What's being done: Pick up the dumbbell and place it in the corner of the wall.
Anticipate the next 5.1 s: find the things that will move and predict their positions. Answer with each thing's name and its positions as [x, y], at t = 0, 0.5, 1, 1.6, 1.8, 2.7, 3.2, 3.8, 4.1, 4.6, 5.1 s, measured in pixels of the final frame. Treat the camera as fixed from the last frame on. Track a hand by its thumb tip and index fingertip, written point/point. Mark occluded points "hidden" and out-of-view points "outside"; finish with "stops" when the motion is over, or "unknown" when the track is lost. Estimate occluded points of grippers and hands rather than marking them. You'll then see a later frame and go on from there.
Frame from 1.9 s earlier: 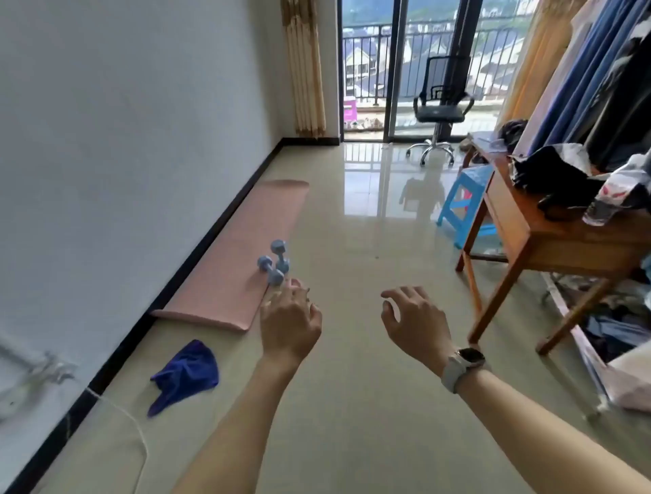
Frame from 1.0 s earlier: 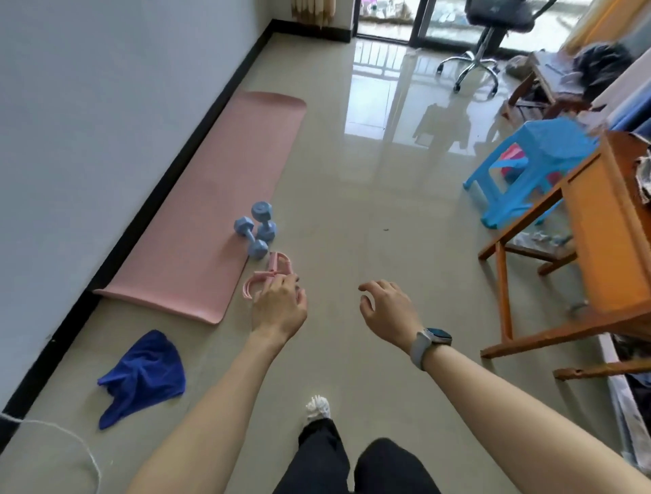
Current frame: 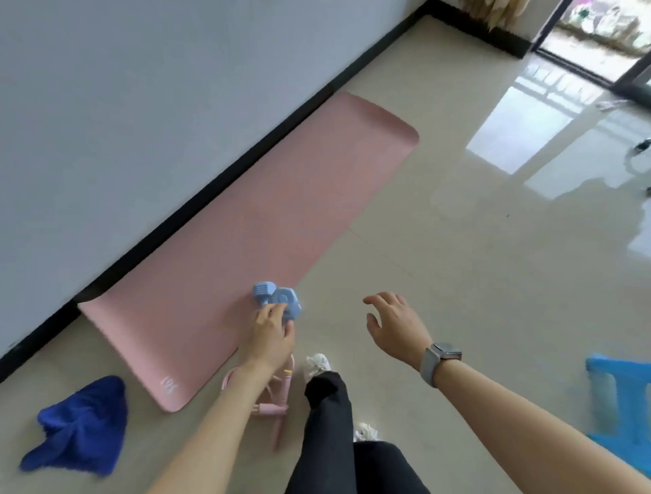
light blue dumbbell: [286, 304] [286, 304] [291, 300] [316, 293] [316, 294] [320, 292] [351, 304] [463, 267] [503, 204] [539, 92] [575, 3]
light blue dumbbell: [264, 304] [264, 304] [264, 304] [264, 304] [264, 304] [265, 312] [290, 314] [373, 239] [426, 149] [471, 26] outside
left hand: [287, 320]/[283, 303] [274, 307]/[261, 295] [294, 319]/[277, 297] [302, 306]/[301, 284] [304, 307]/[301, 285] [268, 303]/[263, 308] [291, 302]/[289, 308] [375, 225]/[373, 235] [431, 133]/[426, 144] [480, 18]/[473, 28] outside
right hand: [370, 312]/[365, 296] [289, 302]/[281, 288] [302, 306]/[286, 284] [339, 300]/[328, 282] [339, 298]/[330, 280] [310, 296]/[312, 291] [338, 298]/[344, 297] [453, 239]/[460, 244] [500, 163]/[506, 168] [545, 42]/[549, 48] outside

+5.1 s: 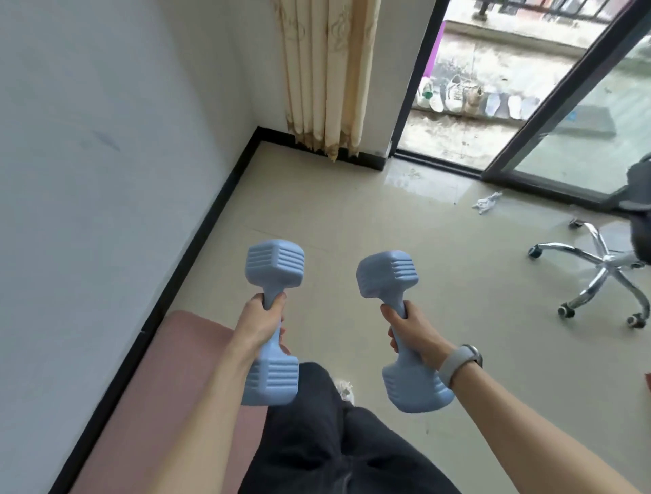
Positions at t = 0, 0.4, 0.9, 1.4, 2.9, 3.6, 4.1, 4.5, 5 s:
light blue dumbbell: [402, 329] [352, 165] [315, 83] [285, 118] [270, 142] [269, 139] [269, 137] [262, 130] [261, 130]
light blue dumbbell: [272, 322] [265, 153] [250, 77] [250, 114] [256, 169] stops
left hand: [284, 290]/[282, 306] [273, 141]/[272, 152] [253, 73]/[253, 80] [251, 111]/[253, 114] [246, 130]/[249, 136] [258, 122]/[255, 125] [259, 123]/[256, 121] [257, 121]/[251, 117] [255, 131]/[252, 127]
right hand: [382, 305]/[390, 316] [336, 145]/[341, 151] [300, 68]/[304, 70] [275, 110]/[278, 109] [264, 138]/[264, 139] [266, 138]/[264, 134] [265, 118]/[265, 123] [262, 120]/[261, 117] [268, 130]/[269, 129]

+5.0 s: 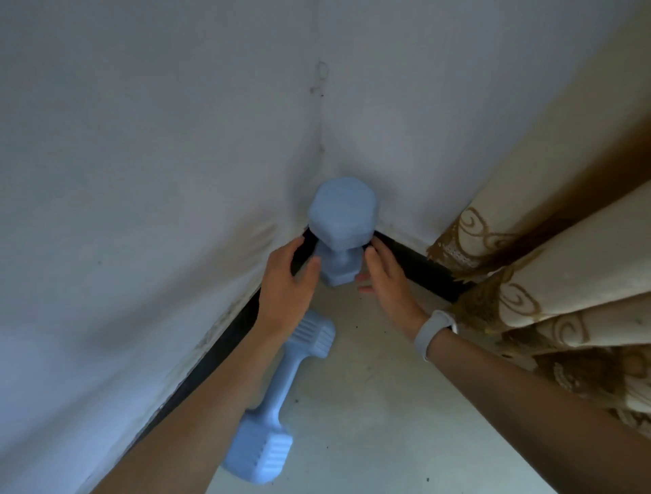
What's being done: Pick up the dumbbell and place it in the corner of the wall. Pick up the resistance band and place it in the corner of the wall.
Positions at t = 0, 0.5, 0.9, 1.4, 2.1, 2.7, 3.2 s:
light blue dumbbell: [282, 385] [275, 391] [282, 400] [369, 324] [399, 262] [401, 262] [513, 35]
left hand: [315, 253]/[308, 231] [291, 329]/[283, 312] [313, 342]/[302, 317] [370, 340]/[349, 282] [408, 274]/[370, 230] [392, 279]/[366, 243] unknown
right hand: [363, 248]/[364, 234] [307, 314]/[303, 328] [326, 319]/[318, 323] [381, 300]/[386, 257] [417, 241]/[416, 216] [414, 272]/[404, 236] unknown

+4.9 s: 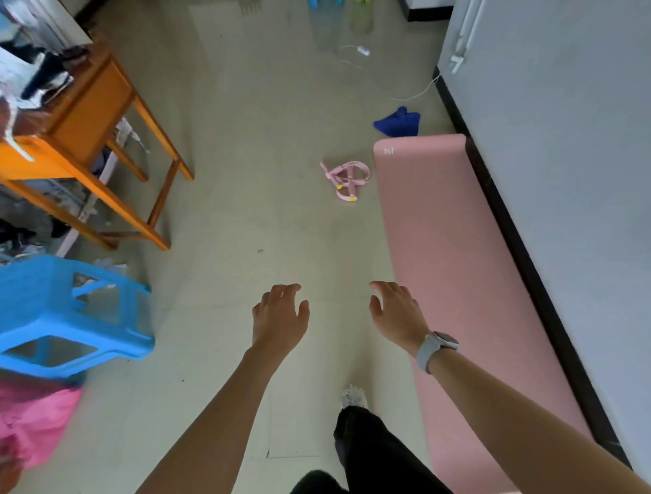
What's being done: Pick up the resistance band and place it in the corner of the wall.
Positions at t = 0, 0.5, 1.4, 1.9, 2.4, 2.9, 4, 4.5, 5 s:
pink resistance band: [347, 180] [347, 180] [347, 180] [344, 180] [345, 142] [354, 78] [363, 149] [424, 269] outside
left hand: [302, 298]/[297, 282] [273, 156]/[270, 153] [330, 121]/[331, 124] [347, 170]/[345, 166] [354, 133]/[357, 133] [363, 53]/[365, 49] [362, 122]/[373, 130] [453, 264]/[449, 266] outside
right hand: [375, 298]/[370, 282] [330, 155]/[330, 151] [354, 127]/[356, 128] [355, 180]/[359, 178] [358, 146]/[367, 141] [366, 83]/[369, 85] [390, 131]/[388, 136] [410, 249]/[425, 288] [459, 466]/outside

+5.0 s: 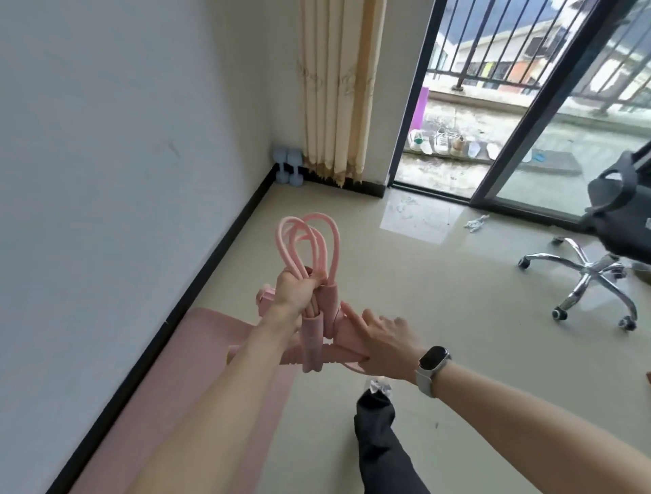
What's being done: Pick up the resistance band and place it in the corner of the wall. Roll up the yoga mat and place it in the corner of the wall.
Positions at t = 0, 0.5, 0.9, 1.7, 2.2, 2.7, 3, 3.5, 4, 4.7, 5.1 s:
pink resistance band: [310, 316] [356, 158] [312, 112] [279, 120] [279, 184] [281, 194] [281, 193] [283, 196] [283, 187] [283, 187] hidden
left hand: [324, 271]/[319, 275] [340, 150]/[323, 145] [308, 108]/[292, 111] [275, 120]/[273, 125] [272, 196]/[270, 184] [273, 199]/[272, 198] [274, 198]/[272, 200] [275, 204]/[277, 199] [280, 158]/[280, 155] [343, 123]/[350, 128] [364, 217]/[375, 229]
right hand: [348, 345]/[339, 292] [366, 182]/[369, 164] [314, 129]/[320, 127] [282, 129]/[287, 132] [288, 191]/[286, 186] [293, 204]/[292, 198] [293, 199]/[292, 196] [297, 212]/[294, 202] [297, 163]/[299, 161] [354, 143]/[361, 151] [342, 241]/[349, 255]

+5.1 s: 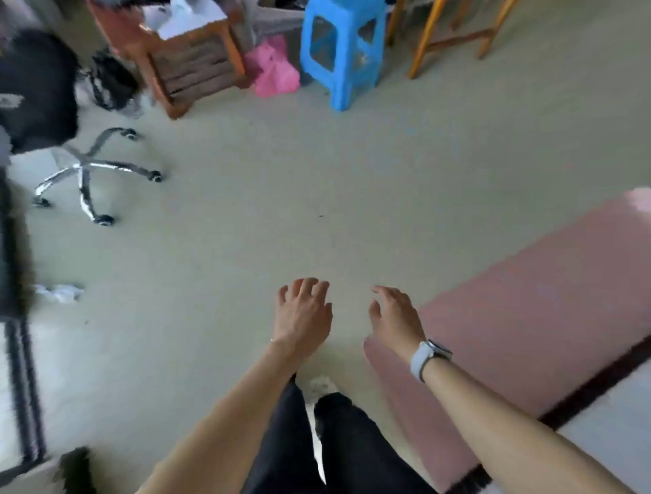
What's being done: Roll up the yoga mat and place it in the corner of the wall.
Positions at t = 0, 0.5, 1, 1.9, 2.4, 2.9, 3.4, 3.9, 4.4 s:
pink yoga mat: [529, 321] [529, 321] [529, 321] [457, 369] [459, 369] [461, 371] [470, 377] [487, 373] [477, 360]
left hand: [330, 299]/[327, 278] [451, 330]/[460, 320] [437, 368]/[446, 365] [407, 378]/[408, 372] [404, 369]/[413, 366] [409, 378]/[417, 372] [418, 375]/[420, 370] [424, 376]/[440, 373] [430, 377]/[437, 375]
right hand: [375, 302]/[373, 286] [467, 391]/[472, 383] [436, 399]/[443, 392] [411, 394]/[424, 392] [407, 404]/[426, 391] [410, 409]/[428, 402] [429, 409]/[436, 408] [443, 403]/[446, 404] [442, 399]/[454, 396]

